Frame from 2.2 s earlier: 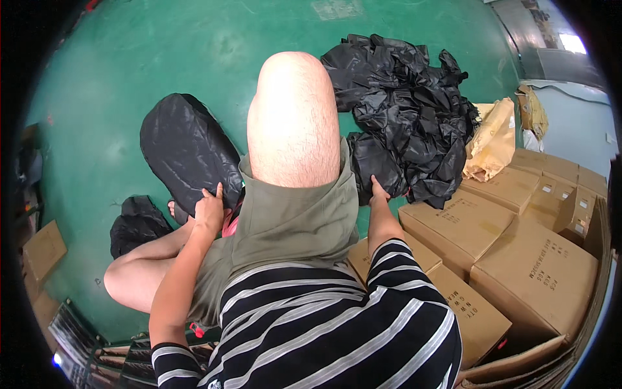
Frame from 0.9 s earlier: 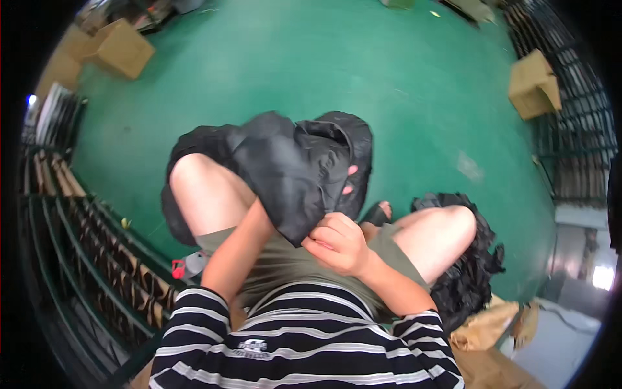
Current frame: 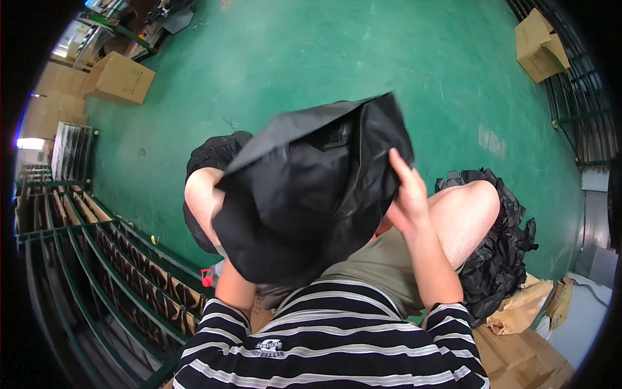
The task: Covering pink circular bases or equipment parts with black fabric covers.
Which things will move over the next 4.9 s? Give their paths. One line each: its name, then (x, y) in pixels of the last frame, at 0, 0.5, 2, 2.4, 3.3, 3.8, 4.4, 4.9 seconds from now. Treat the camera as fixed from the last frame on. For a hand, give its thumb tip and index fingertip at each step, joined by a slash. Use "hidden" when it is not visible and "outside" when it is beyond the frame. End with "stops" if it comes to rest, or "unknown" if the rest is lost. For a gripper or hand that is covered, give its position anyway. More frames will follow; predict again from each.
black fabric cover: (309, 190) (379, 186) (335, 276) (336, 293) (348, 201) (346, 158) (345, 165) (344, 160)
left hand: (225, 209)/(271, 182) (341, 205)/(350, 160) (268, 242)/(291, 262) (314, 234)/(314, 269) (305, 174)/(313, 176) (322, 106)/(326, 108) (307, 122)/(315, 128) (298, 147)/(300, 157)
right hand: (394, 152)/(376, 144) (427, 173)/(387, 165) (420, 269)/(424, 260) (414, 298)/(419, 278) (397, 183)/(388, 188) (378, 107)/(374, 110) (385, 120)/(390, 131) (392, 140)/(388, 151)

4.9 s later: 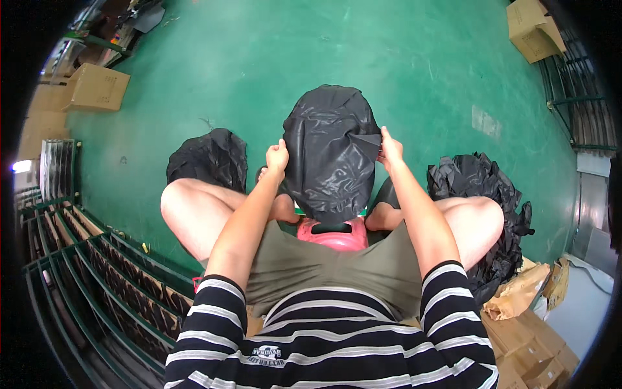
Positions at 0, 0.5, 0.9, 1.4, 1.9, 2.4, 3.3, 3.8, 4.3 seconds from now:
left hand: (281, 139)/(284, 149) (290, 163)/(290, 170) (292, 164)/(292, 170) (316, 179)/(320, 171) (319, 213)/(320, 206) (320, 222)/(318, 212) (308, 116)/(301, 105) (309, 118)/(299, 109) (331, 178)/(331, 153)
right hand: (382, 127)/(377, 139) (377, 157)/(375, 168) (379, 164)/(379, 173) (354, 167)/(358, 164) (350, 215)/(345, 204) (348, 214)/(348, 209) (366, 122)/(374, 113) (368, 124)/(376, 116) (348, 166)/(366, 146)

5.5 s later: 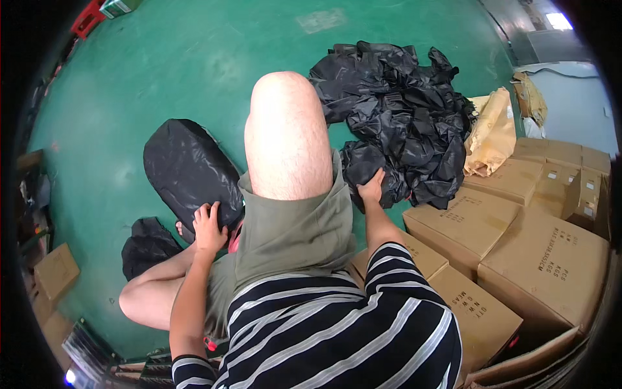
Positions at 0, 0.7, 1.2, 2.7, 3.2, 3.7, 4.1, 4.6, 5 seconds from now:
black fabric cover: (371, 171) (396, 173) (160, 131) (133, 266) (154, 268) (169, 276) (221, 282) (218, 283) (196, 311)
left hand: (223, 229)/(216, 203) (230, 227)/(222, 201) (187, 193)/(203, 173) (145, 303)/(127, 272) (152, 328)/(130, 288) (152, 290)/(138, 278) (194, 276)/(202, 275) (178, 280)/(175, 266) (180, 351)/(191, 337)
right hand: (360, 185)/(385, 171) (424, 146)/(426, 153) (202, 189)/(146, 180) (168, 229)/(154, 181) (164, 208)/(151, 203) (182, 287)/(202, 258) (200, 251)/(201, 264) (254, 225)/(251, 255) (232, 253)/(214, 254)

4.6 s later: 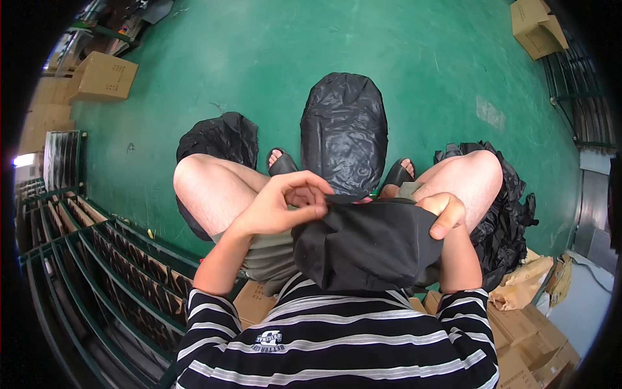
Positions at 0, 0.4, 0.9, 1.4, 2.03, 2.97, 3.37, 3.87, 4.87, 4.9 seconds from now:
black fabric cover: (365, 244) (345, 254) (343, 269) (348, 285) (350, 228) (345, 137) stops
left hand: (324, 210)/(329, 196) (257, 275)/(273, 268) (299, 196)/(322, 217) (295, 222)/(304, 239) (269, 240)/(287, 245) (316, 82)/(320, 86) (295, 97)/(297, 109) (294, 127)/(295, 140) (291, 145)/(288, 150) (287, 144)/(282, 147)
right hand: (439, 229)/(404, 244) (438, 238)/(419, 227) (450, 242)/(422, 247) (457, 250)/(464, 242) (427, 246)/(425, 248) (375, 87)/(371, 90) (392, 103)/(386, 113) (385, 137)/(385, 146) (390, 140)/(392, 147) (392, 140)/(395, 145)

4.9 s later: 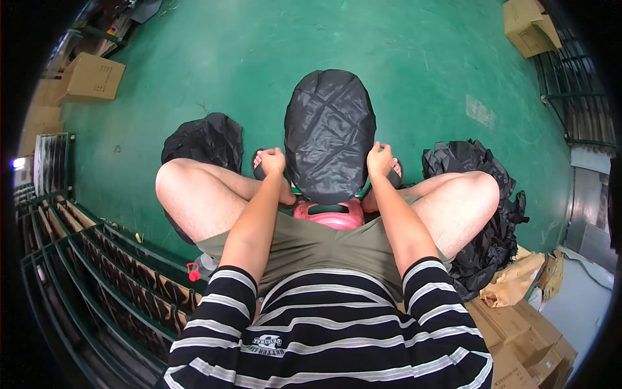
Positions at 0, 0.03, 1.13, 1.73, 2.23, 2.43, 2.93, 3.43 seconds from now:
black fabric cover: hidden hidden hidden hidden (425, 246) (426, 242) (442, 251) (557, 220)
left hand: (277, 145)/(273, 151) (273, 144)/(267, 147) (312, 135)/(288, 119) (319, 184)/(331, 166) (317, 192)/(334, 171) (311, 192)/(329, 171) (314, 194)/(332, 173) (329, 195)/(340, 170)
right hand: (377, 140)/(380, 146) (380, 139)/(383, 145) (342, 137)/(367, 120) (505, 184)/(509, 181) (416, 249)/(416, 252) (416, 240)/(435, 243) (466, 244)/(463, 248) (564, 223)/(560, 223)

